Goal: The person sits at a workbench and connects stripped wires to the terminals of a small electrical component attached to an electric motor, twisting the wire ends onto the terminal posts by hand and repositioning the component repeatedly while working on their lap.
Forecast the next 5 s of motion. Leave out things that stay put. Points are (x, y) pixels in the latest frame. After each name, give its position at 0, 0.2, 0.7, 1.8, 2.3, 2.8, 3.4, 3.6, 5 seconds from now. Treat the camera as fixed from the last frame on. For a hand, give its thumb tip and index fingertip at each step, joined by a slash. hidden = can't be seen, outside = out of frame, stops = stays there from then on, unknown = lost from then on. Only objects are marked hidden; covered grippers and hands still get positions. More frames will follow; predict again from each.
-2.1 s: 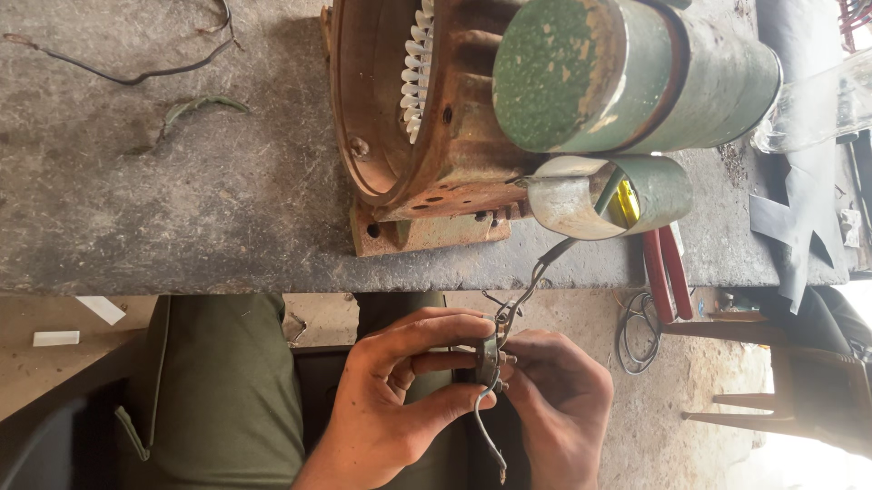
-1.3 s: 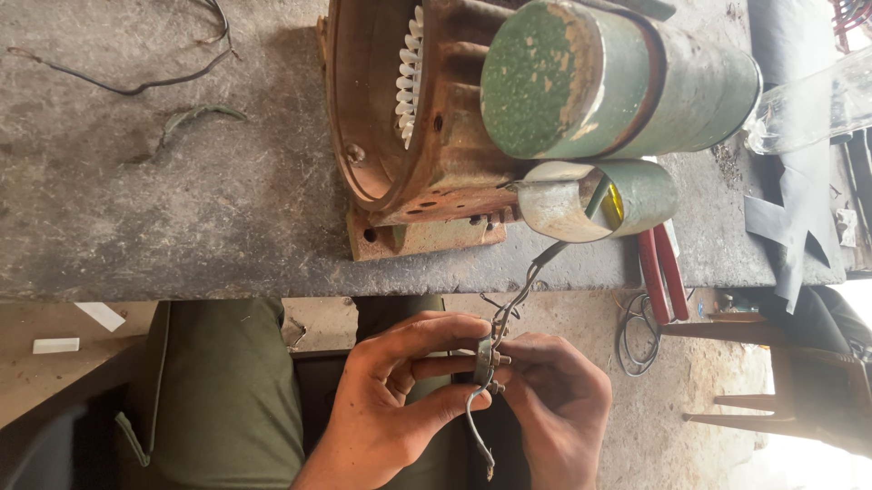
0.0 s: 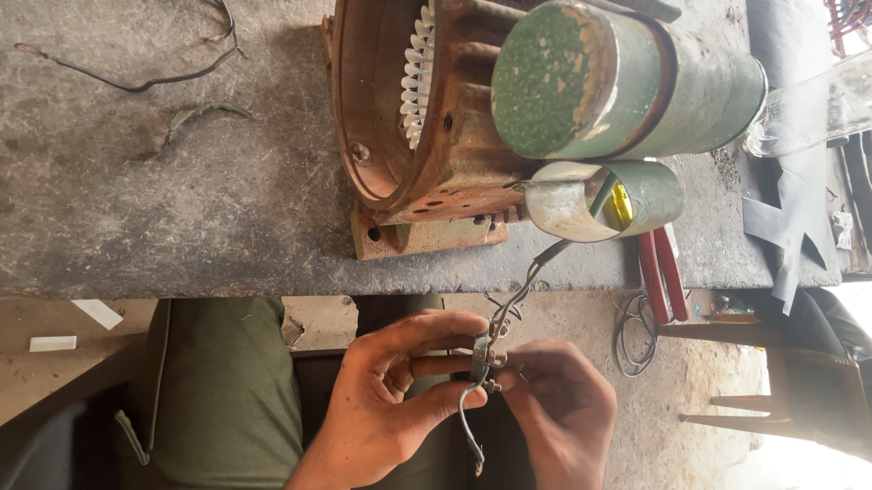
small dark terminal block with wires: (482, 359) (483, 356) (484, 355) (484, 348) (473, 346) (480, 347) (470, 346) (472, 348) (464, 345)
left hand: (475, 396)/(475, 332) (476, 394)/(476, 331) (480, 392)/(478, 328) (478, 383)/(481, 316) (469, 382)/(470, 313) (473, 382)/(475, 314) (463, 383)/(464, 318) (466, 384)/(468, 319) (458, 372)/(460, 314)
right hand: (507, 379)/(513, 358) (507, 379)/(514, 343) (509, 376)/(513, 344) (520, 358)/(529, 339) (505, 358)/(510, 339) (502, 360)/(510, 339) (485, 350)/(497, 336) (487, 347)/(498, 337) (471, 383)/(475, 380)

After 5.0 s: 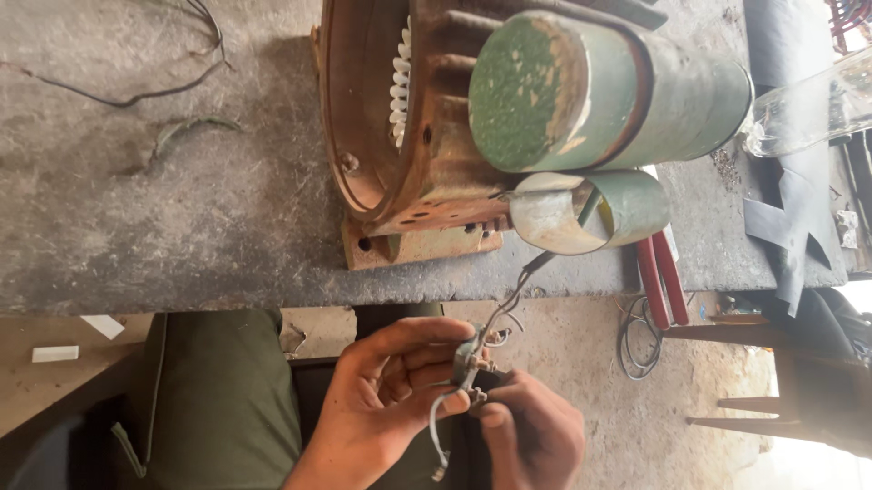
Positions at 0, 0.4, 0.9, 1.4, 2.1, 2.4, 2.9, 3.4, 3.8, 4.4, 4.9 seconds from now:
small dark terminal block with wires: (467, 365) (484, 384) (484, 385) (480, 372) (487, 377) (481, 368) (479, 371) (474, 368) (478, 374) (464, 366) (460, 366)
left hand: (461, 396)/(462, 334) (476, 423)/(476, 353) (480, 423)/(475, 353) (469, 411)/(464, 335) (477, 414)/(482, 338) (470, 405)/(472, 332) (469, 406)/(471, 333) (465, 403)/(470, 334) (470, 410)/(470, 338) (450, 399)/(460, 328) (448, 397)/(457, 325)
right hand: (476, 404)/(480, 400) (512, 389)/(514, 368) (523, 391)/(529, 364) (515, 398)/(516, 374) (517, 374)/(556, 332) (547, 385)/(570, 332) (538, 379)/(556, 344) (529, 376)/(545, 354) (496, 370)/(518, 358) (569, 214)/(578, 190) (557, 224)/(576, 186)

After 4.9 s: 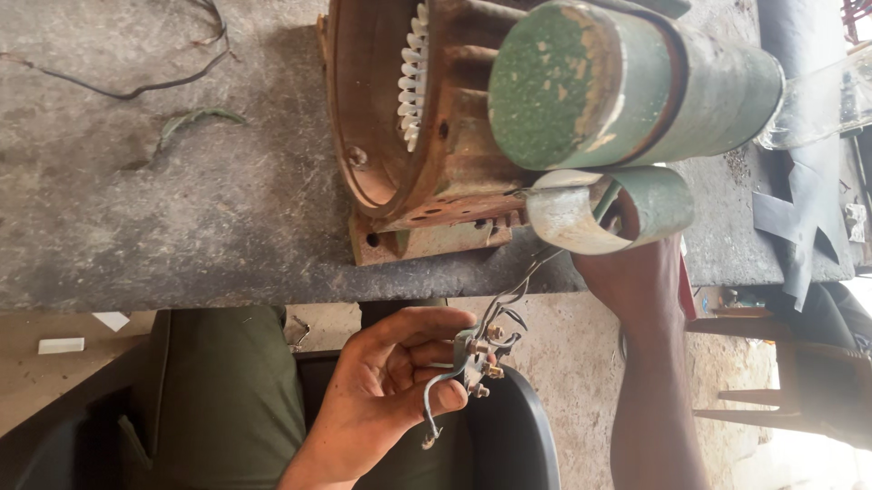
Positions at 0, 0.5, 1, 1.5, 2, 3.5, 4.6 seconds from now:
small dark terminal block with wires: (470, 359) (475, 356) (484, 362) (487, 359) (478, 357) (488, 359) (494, 355)
left hand: (459, 391)/(466, 320) (467, 387)/(466, 320) (480, 397)/(475, 325) (481, 398)/(477, 330) (472, 397)/(468, 327) (483, 400)/(478, 323) (488, 401)/(484, 328)
right hand: (564, 218)/(584, 180) (562, 364)/(567, 354) (511, 372)/(524, 353) (514, 366)/(520, 348) (601, 275)/(605, 265) (518, 386)/(525, 371) (530, 361)/(527, 345)

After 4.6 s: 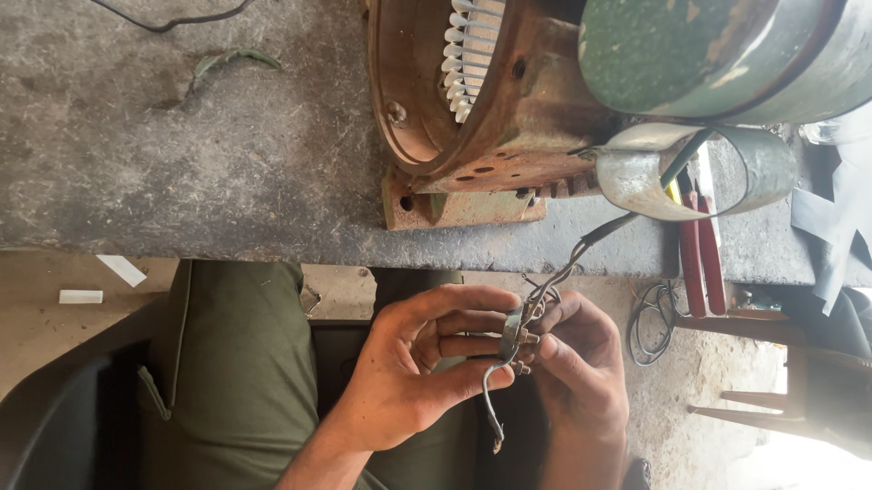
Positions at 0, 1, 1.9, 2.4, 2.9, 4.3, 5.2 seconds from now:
right hand: (550, 344)/(547, 328) (552, 347)/(564, 330) (535, 337)/(549, 323) (534, 345)/(543, 323) (541, 330)/(539, 333) (545, 330)/(544, 337) (543, 348)/(546, 328)

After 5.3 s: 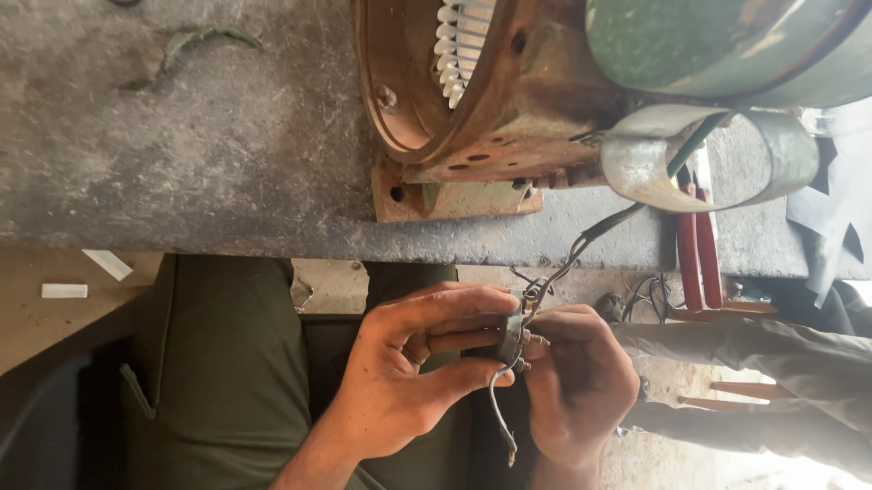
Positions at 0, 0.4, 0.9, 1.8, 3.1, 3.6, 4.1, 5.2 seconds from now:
small dark terminal block with wires: (514, 339) (509, 336) (513, 331) (519, 341) (515, 341) (505, 331) (500, 330) (495, 322)
left hand: (498, 375)/(505, 305) (494, 371)/(503, 304) (492, 363)/(503, 298) (504, 376)/(514, 311) (499, 375)/(509, 308) (487, 367)/(497, 299) (486, 366)/(491, 293) (488, 357)/(498, 289)
right hand: (537, 335)/(541, 324) (563, 301)/(545, 314) (566, 344)/(558, 326) (543, 336)/(532, 345) (536, 336)/(539, 335) (530, 333)/(532, 331) (514, 337)/(530, 316) (518, 301)/(545, 287)

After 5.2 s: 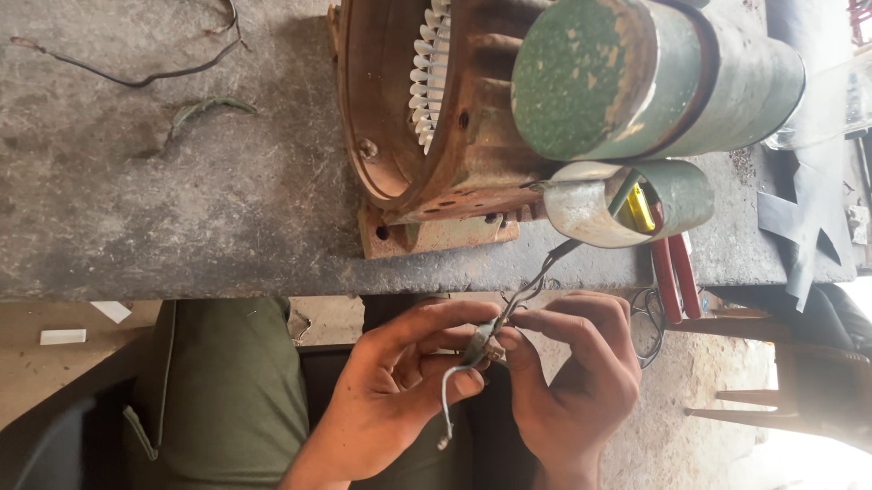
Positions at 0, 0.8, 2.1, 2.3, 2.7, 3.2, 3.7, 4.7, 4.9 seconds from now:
small dark terminal block with wires: (481, 344) (472, 340) (477, 352) (478, 349) (477, 346) (472, 353) (454, 354) (448, 347) (453, 346)
left hand: (475, 378)/(483, 313) (431, 329)/(475, 306) (452, 361)/(479, 316) (451, 360)/(478, 312) (456, 364)/(478, 312) (438, 364)/(468, 316) (422, 371)/(439, 322) (405, 348)/(441, 320) (409, 343)/(449, 317)
right hand: (502, 323)/(526, 309) (523, 322)/(529, 305) (509, 345)/(524, 330) (506, 347)/(534, 329) (504, 354)/(528, 328) (504, 349)/(523, 327) (488, 352)/(511, 336) (476, 352)/(502, 326) (483, 355)/(500, 329)

